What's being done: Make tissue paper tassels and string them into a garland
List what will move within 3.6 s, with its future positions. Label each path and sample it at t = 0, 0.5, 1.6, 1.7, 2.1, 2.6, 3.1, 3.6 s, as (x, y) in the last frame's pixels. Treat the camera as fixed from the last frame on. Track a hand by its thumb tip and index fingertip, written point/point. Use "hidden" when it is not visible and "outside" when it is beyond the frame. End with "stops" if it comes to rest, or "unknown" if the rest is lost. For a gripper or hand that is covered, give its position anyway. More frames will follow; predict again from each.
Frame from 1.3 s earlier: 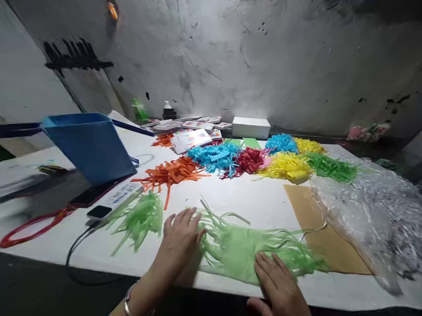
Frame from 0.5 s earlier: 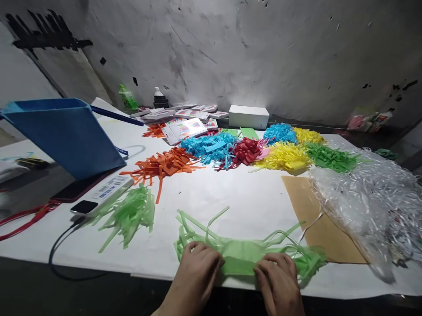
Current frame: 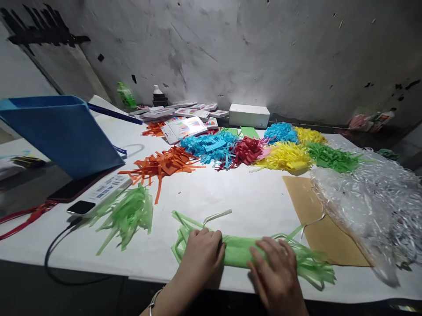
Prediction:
light green fringed tissue paper: (239, 251) (237, 257) (222, 254) (226, 255) (234, 262) (233, 259) (235, 286) (232, 285)
left hand: (221, 241)/(220, 248) (230, 261)/(233, 270) (185, 230)/(188, 229) (205, 243)/(209, 237) (225, 259)/(223, 267) (220, 257)/(225, 259) (222, 279)/(223, 291) (222, 277)/(225, 282)
right hand: (253, 257)/(249, 248) (249, 271)/(240, 266) (250, 257)/(245, 268) (251, 258)/(245, 268) (252, 263)/(246, 271) (253, 261)/(242, 261) (256, 291)/(247, 295) (247, 294)/(235, 283)

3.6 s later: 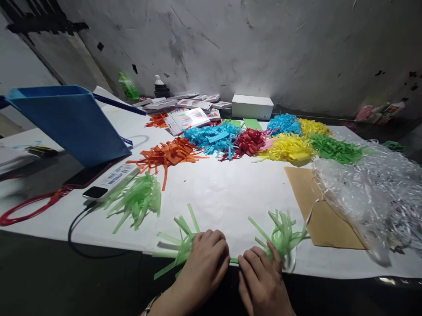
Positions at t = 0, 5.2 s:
light green fringed tissue paper: (234, 261) (284, 311)
left hand: (225, 254)/(228, 258) (283, 285)/(278, 288)
right hand: (248, 268)/(237, 259) (294, 311)/(281, 312)

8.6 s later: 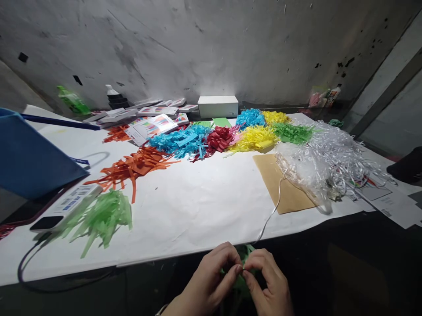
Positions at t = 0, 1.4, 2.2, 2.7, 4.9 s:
left hand: (239, 266)/(238, 278) (236, 262)/(239, 265) (241, 266)/(242, 274) (240, 260)/(236, 273) unknown
right hand: (245, 271)/(244, 275) (247, 272)/(241, 276) (246, 274)/(243, 289) (247, 270)/(242, 279) unknown

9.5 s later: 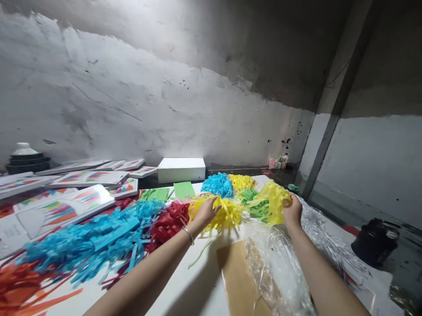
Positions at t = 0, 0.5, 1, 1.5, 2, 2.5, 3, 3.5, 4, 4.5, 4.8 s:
left hand: (221, 196)/(220, 195) (228, 315)/(229, 300) unknown

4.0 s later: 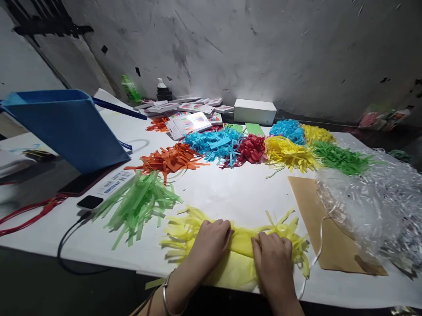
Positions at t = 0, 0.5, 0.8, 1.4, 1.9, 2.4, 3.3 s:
left hand: (229, 230)/(228, 238) (231, 235)/(234, 226) (234, 255)/(234, 260) (227, 241)/(225, 248) (232, 251)/(232, 259) (228, 247)/(228, 253) (233, 249)/(233, 257)
right hand: (258, 235)/(256, 245) (249, 253)/(239, 251) (250, 262)/(239, 257) (252, 247)/(247, 250) (246, 257)/(239, 263) (258, 252)/(254, 260) (242, 257)/(239, 261)

